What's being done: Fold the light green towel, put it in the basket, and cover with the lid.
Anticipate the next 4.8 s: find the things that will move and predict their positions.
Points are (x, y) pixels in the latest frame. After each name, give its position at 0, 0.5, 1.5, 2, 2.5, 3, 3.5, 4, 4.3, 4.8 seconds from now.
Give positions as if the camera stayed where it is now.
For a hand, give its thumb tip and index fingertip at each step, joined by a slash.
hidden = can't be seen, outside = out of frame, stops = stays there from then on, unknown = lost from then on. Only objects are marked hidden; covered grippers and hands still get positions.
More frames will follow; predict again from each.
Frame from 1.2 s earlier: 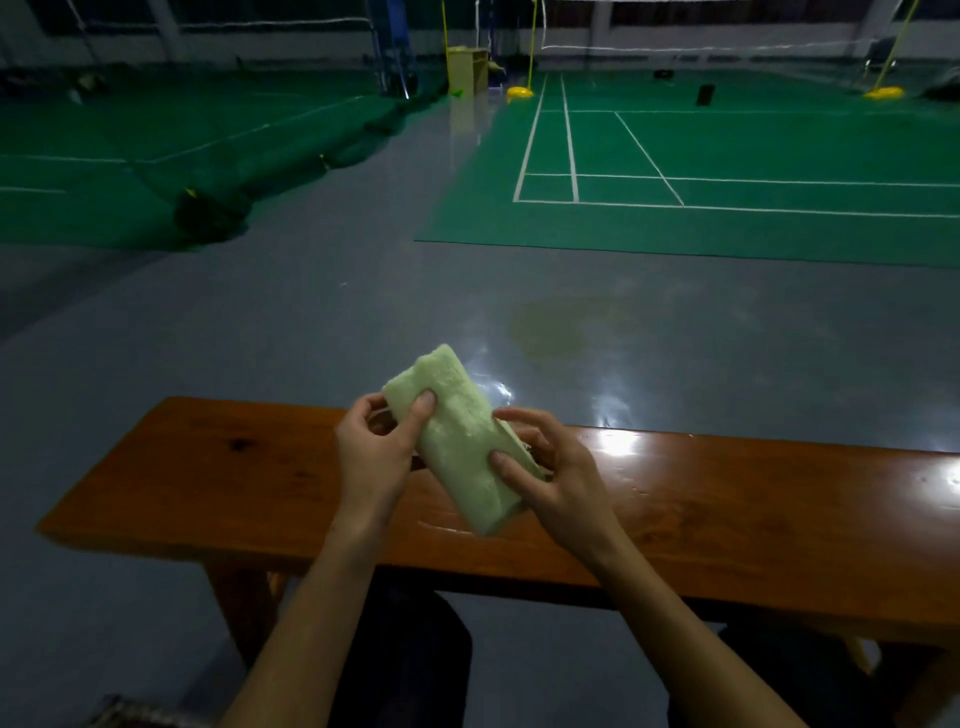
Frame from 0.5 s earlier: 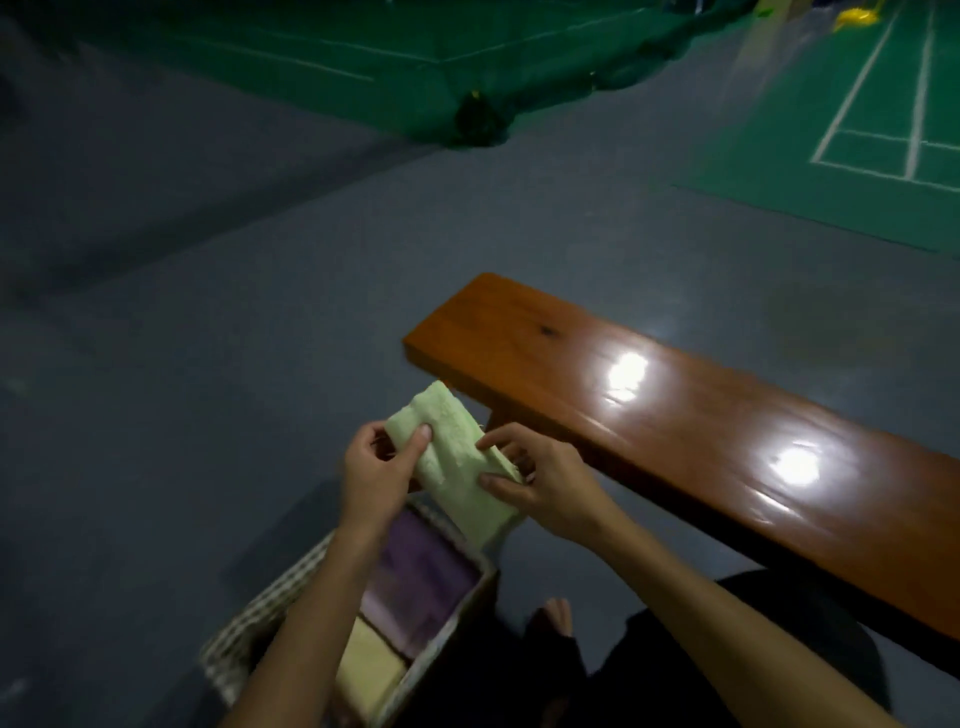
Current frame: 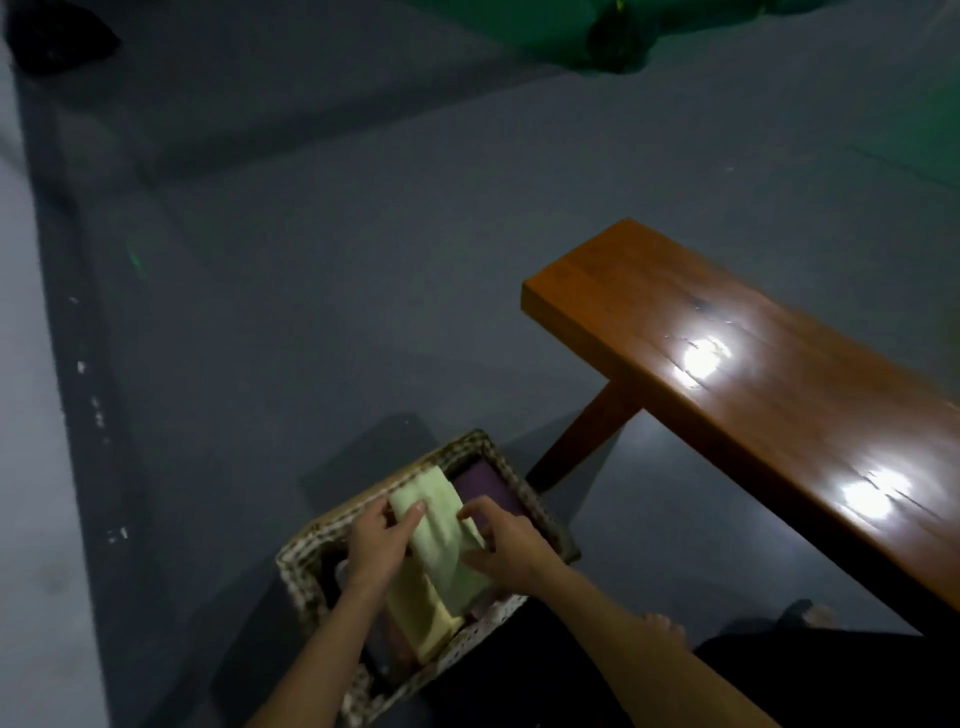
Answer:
woven wicker basket lid: (375, 492) (375, 492) (386, 480) (376, 477) (341, 427) (348, 436) (391, 515) (422, 560) (426, 563) (420, 537)
left hand: (424, 504)/(414, 501) (462, 539)/(437, 503) (300, 534)/(277, 542) (296, 531)/(300, 535) (292, 538)/(266, 533) (239, 476)/(227, 485) (250, 614)/(272, 651) (362, 682)/(336, 693) (362, 685)/(325, 685) (344, 667)/(313, 663)
right hand: (463, 556)/(462, 520) (466, 534)/(466, 496) (451, 445)/(459, 431) (452, 442)/(457, 433) (439, 427)/(454, 406) (439, 358)/(472, 335) (511, 427)/(529, 426) (550, 538)/(558, 543) (555, 544)/(562, 536) (548, 534)/(542, 515)

